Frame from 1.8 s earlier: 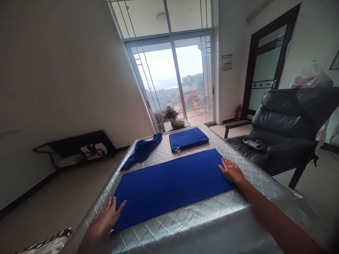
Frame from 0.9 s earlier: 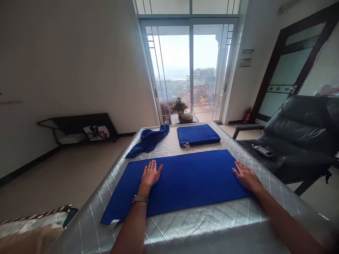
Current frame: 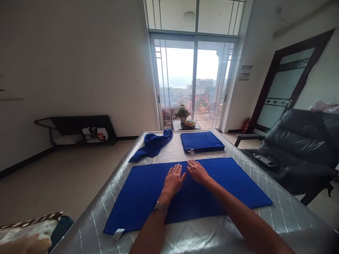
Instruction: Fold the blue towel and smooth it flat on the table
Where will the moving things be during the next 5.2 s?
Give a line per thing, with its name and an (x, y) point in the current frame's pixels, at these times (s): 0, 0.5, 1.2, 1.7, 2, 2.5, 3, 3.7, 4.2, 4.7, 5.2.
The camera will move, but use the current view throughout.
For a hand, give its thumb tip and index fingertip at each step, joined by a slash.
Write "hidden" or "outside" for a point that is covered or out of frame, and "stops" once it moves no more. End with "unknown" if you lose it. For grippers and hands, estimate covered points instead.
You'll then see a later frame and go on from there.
left hand: (185, 173)/(182, 166) (183, 175)/(180, 168) (188, 167)/(186, 163) (169, 168)/(165, 163) (149, 169)/(144, 164) (143, 169)/(139, 165) (143, 169)/(138, 165) (190, 168)/(187, 162) (180, 168)/(175, 163) (145, 169)/(139, 165) (142, 169)/(136, 165)
right hand: (188, 168)/(188, 162) (185, 168)/(186, 162) (187, 170)/(186, 162) (197, 166)/(198, 160) (221, 163)/(221, 158) (226, 162)/(227, 157) (227, 162)/(228, 158) (187, 170)/(186, 162) (200, 166)/(200, 160) (228, 163)/(229, 158) (226, 162)/(226, 157)

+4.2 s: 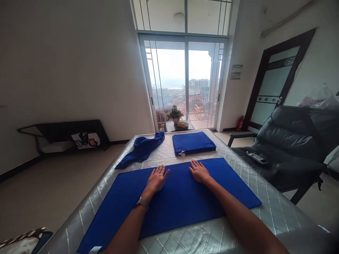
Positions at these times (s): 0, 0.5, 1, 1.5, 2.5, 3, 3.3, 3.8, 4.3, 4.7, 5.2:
blue rectangular towel with white tag: (174, 195) (174, 195) (174, 195) (174, 195) (177, 190) stops
left hand: (168, 172)/(165, 166) (132, 176)/(126, 171) (128, 175)/(122, 172) (180, 179)/(176, 172) (123, 191)/(117, 180) (120, 194)/(119, 189) stops
right hand: (190, 168)/(191, 162) (218, 163)/(220, 158) (217, 163)/(217, 157) (177, 177)/(179, 169) (229, 168)/(227, 159) (234, 165)/(231, 164) (224, 160)/(225, 161) (223, 157)/(222, 156) (198, 169)/(200, 162) (223, 164)/(223, 158) (222, 166)/(216, 153)

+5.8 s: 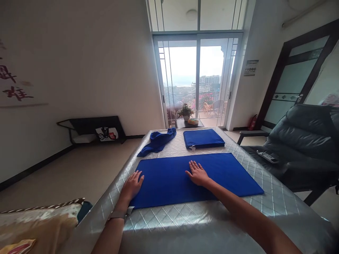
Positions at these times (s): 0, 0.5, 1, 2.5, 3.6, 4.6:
left hand: (143, 176)/(141, 172) (143, 176)/(141, 172) (161, 177)/(159, 169) (139, 197)/(136, 186) (141, 194)/(134, 182) (192, 175)/(188, 168)
right hand: (187, 171)/(188, 163) (231, 164)/(235, 159) (215, 169)/(218, 160) (243, 183)/(246, 174) (244, 182)/(247, 174) (191, 174)/(192, 166)

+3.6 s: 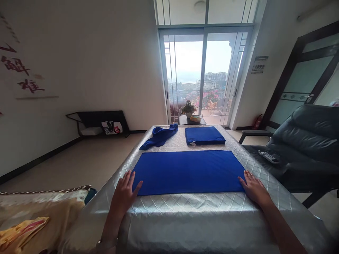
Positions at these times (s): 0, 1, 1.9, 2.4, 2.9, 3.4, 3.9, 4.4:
left hand: (141, 183)/(135, 171) (190, 169)/(187, 162) (152, 167)/(144, 162) unknown
right hand: (240, 178)/(245, 171) (189, 168)/(191, 161) (229, 165)/(232, 159) (231, 165)/(233, 159) unknown

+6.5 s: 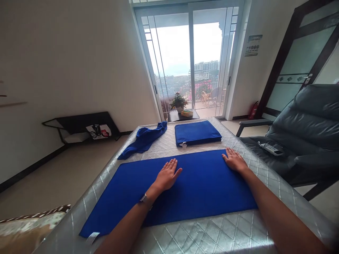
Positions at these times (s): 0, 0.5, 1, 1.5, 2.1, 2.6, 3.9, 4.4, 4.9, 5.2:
left hand: (179, 170)/(177, 161) (130, 178)/(126, 171) (123, 179)/(118, 174) (175, 164)/(172, 157) (129, 166)/(126, 162) (130, 165)/(125, 160) (118, 196)/(112, 187) (118, 197)/(112, 187) (143, 198)/(139, 184) (182, 202)/(178, 184)
right hand: (223, 155)/(226, 149) (223, 155)/(226, 149) (223, 155)/(227, 149) (223, 155)/(227, 149) (223, 155)/(226, 149) (222, 155)/(226, 149) (225, 154)/(226, 147) (182, 184)/(185, 171) (178, 196)/(183, 180) (180, 196)/(183, 180)

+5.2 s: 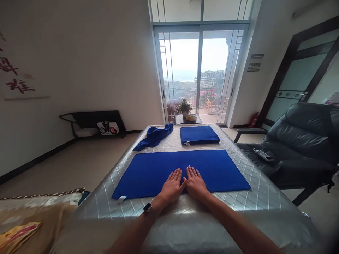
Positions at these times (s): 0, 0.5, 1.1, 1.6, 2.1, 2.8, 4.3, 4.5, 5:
left hand: (186, 182)/(183, 171) (134, 183)/(127, 176) (135, 183)/(127, 176) (133, 185)/(128, 177) (144, 177)/(140, 170) (157, 169)/(152, 163) (140, 168)/(134, 163) (140, 168)/(134, 163) (160, 160)/(153, 155)
right hand: (184, 178)/(186, 168) (184, 177)/(187, 168) (187, 177)/(191, 168) (229, 176)/(232, 168) (228, 177)/(230, 168) (229, 176)/(231, 168) (217, 163)/(221, 157) (226, 162)/(230, 157) (225, 162)/(230, 158)

